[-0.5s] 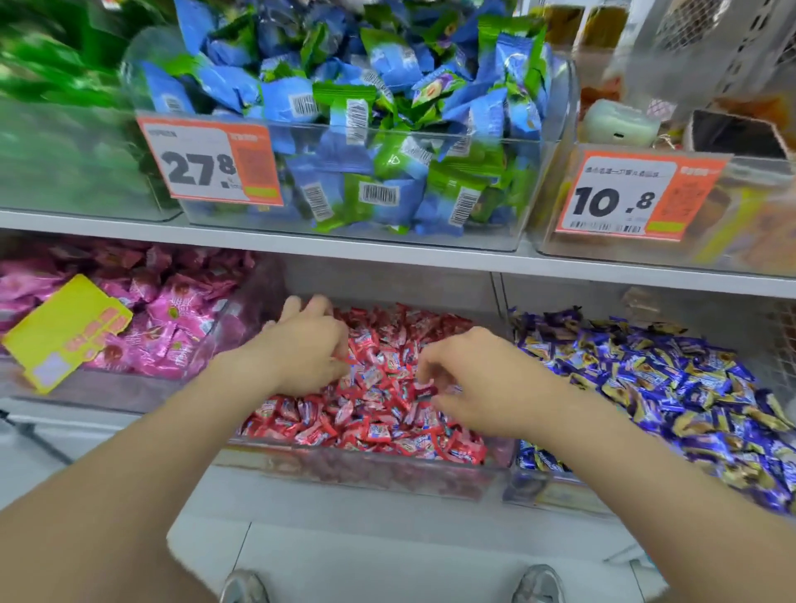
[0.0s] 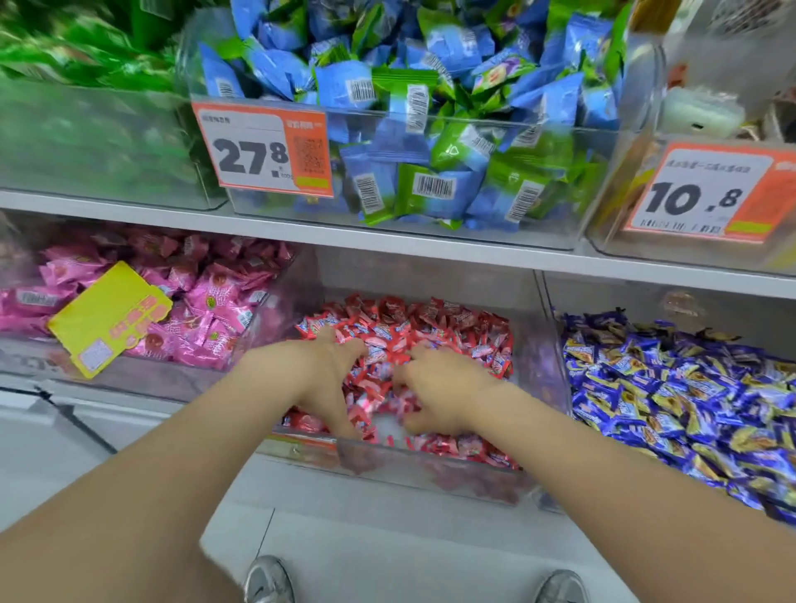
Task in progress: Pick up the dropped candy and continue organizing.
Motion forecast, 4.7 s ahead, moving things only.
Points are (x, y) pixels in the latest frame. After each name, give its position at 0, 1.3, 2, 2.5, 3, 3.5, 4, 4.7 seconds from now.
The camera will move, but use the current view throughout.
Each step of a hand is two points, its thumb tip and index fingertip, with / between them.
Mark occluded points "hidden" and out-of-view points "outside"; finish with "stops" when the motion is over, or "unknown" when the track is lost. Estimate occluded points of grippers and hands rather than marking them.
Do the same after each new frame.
clear bin of red-wrapped candies: (404, 385) (404, 385) (404, 385) (404, 385) (404, 385) (409, 365) (399, 354) (399, 354)
left hand: (353, 464)/(364, 351) (321, 337)/(339, 329) (347, 334)/(377, 341) (339, 385)/(353, 348) (390, 384)/(361, 374) (348, 398)/(355, 385) (518, 404)/(520, 405) (616, 462)/(636, 448)
right hand: (407, 424)/(400, 391) (394, 417)/(373, 410) (337, 411)/(317, 395) (359, 388)/(383, 347) (404, 369)/(408, 365) (484, 423)/(460, 407) (633, 442)/(613, 424) (749, 471)/(724, 462)

